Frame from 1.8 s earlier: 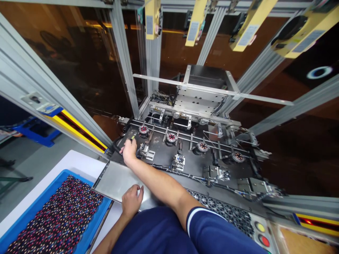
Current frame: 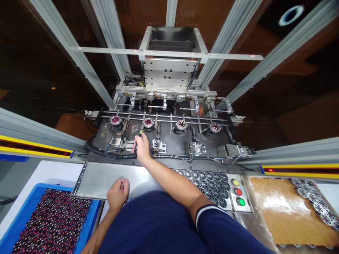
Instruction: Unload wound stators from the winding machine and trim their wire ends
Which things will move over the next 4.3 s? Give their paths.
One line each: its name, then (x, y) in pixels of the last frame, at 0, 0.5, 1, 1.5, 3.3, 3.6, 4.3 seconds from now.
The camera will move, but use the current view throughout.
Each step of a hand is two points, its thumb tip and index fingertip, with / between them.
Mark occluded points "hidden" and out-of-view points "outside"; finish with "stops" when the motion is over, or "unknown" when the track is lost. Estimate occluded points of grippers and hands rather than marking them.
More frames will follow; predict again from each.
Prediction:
green-handled wire cutters: (139, 137) (150, 172) (178, 145) (180, 141) (219, 143) (220, 145) (139, 182)
left hand: (126, 180)/(123, 182) (127, 180)/(124, 184) (127, 181)/(124, 184) (127, 181)/(124, 185) (128, 182)/(124, 184) (128, 183)/(125, 185) (139, 185)/(142, 191)
right hand: (136, 136)/(137, 133) (149, 183)/(143, 160) (179, 144)/(177, 140) (183, 141)/(180, 141) (225, 144)/(219, 142) (227, 147)/(220, 145) (135, 198)/(141, 178)

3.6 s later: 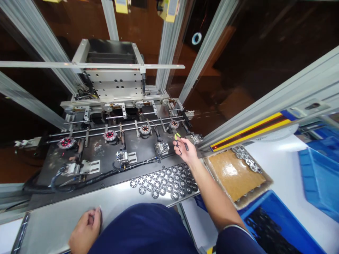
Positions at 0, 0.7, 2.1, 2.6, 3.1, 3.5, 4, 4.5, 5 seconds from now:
green-handled wire cutters: (178, 139) (112, 203) (117, 196) stops
red-wire wound stator: (66, 143) (66, 143) (68, 143) (70, 143) (67, 142) (62, 142) (49, 202) (64, 242) (75, 236)
red-wire wound stator: (110, 135) (110, 135) (109, 134) (111, 135) (111, 135) (108, 132) (108, 188) (108, 220) (110, 232)
left hand: (99, 210)/(95, 216) (112, 207)/(118, 212) (71, 145)/(70, 138) (71, 145)/(72, 140) (70, 143)/(72, 138) (67, 143)/(67, 137) (53, 212)/(26, 217) (74, 245)/outside (80, 244)/(18, 244)
right hand: (182, 139)/(177, 139) (108, 224)/(113, 198) (111, 138)/(107, 133) (111, 141)/(108, 136) (109, 140)/(107, 135) (101, 136)/(102, 134) (104, 204)/(94, 203) (105, 240)/(100, 230) outside/(103, 241)

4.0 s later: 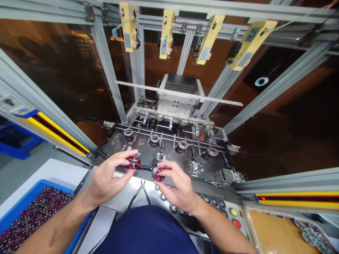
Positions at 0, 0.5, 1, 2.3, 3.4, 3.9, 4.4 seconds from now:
red-wire wound stator: (133, 162) (137, 187) (138, 189) (117, 185) stops
red-wire wound stator: (159, 174) (158, 192) (157, 202) (123, 185) stops
copper-wire wound stator: (182, 145) (182, 145) (182, 145) (182, 145) (183, 146) (184, 147) (198, 154)
left hand: (131, 169)/(128, 164) (135, 196)/(128, 177) (136, 198)/(125, 174) (166, 145)/(168, 137) (183, 150)/(185, 146) (185, 149)/(187, 145) (194, 160)/(197, 154)
right hand: (158, 182)/(158, 176) (157, 203)/(167, 190) (154, 217)/(165, 198) (217, 162)/(213, 158) (212, 155)/(211, 151) (212, 155)/(212, 151) (212, 152)/(212, 149)

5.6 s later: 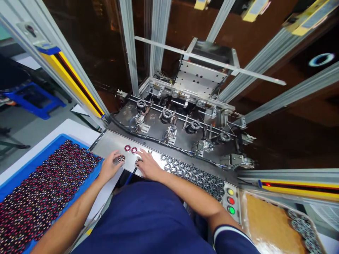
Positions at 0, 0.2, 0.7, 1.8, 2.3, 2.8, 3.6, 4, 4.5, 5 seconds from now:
copper-wire wound stator: (137, 162) (128, 154) (131, 157) stops
bare dark stator core: hidden hidden (170, 162) (147, 158) (145, 160) (126, 175) (144, 99) (142, 104) stops
left hand: (125, 160)/(120, 151) (125, 157)/(121, 147) (117, 164)/(116, 157) (140, 153)/(148, 150) (146, 164)/(146, 155) (120, 180)/(138, 163) (120, 147)/(117, 142) (121, 147)/(119, 142) stops
right hand: (138, 167)/(137, 167) (129, 160)/(127, 161) (167, 166)/(167, 164) (146, 165)/(147, 152) (151, 168)/(144, 157) (139, 175)/(124, 176) (141, 100)/(143, 103) (141, 104)/(142, 105) (140, 105)/(142, 105) (145, 113)/(141, 106)

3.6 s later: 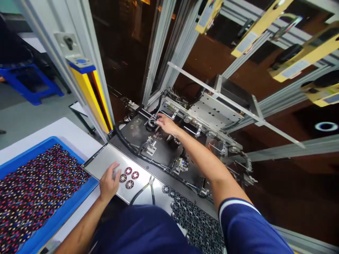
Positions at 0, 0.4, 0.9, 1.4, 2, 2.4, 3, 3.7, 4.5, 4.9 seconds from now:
bare dark stator core: hidden hidden hidden hidden hidden (164, 199) (170, 236) (170, 239) (184, 139) (179, 138)
left hand: (119, 170)/(117, 162) (121, 170)/(119, 163) (121, 170)/(120, 164) (122, 170)/(120, 164) (126, 189)/(118, 174) (153, 205)/(153, 192) (171, 233)/(170, 210) (169, 242)/(166, 216) (123, 167)/(115, 157) (122, 168)/(112, 157)
right hand: (155, 121)/(156, 125) (152, 123)/(153, 124) (150, 123)/(152, 123) (154, 134)/(152, 125) (168, 191)/(165, 185) (164, 204)/(162, 198) outside/(175, 238) outside/(177, 250) (187, 139)/(183, 142) (180, 140)/(178, 143)

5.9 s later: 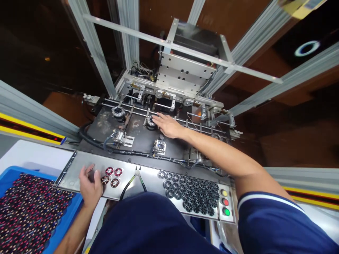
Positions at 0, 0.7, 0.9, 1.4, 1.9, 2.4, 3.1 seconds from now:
bare dark stator core: hidden hidden (175, 198) (160, 203) (142, 222) (143, 233) (196, 140)
right hand: (160, 127)/(151, 120) (169, 169)/(166, 158) (173, 203)/(172, 199) (160, 207)/(160, 205) (140, 238)/(139, 222) (154, 243)/(145, 241) (195, 148)/(190, 150)

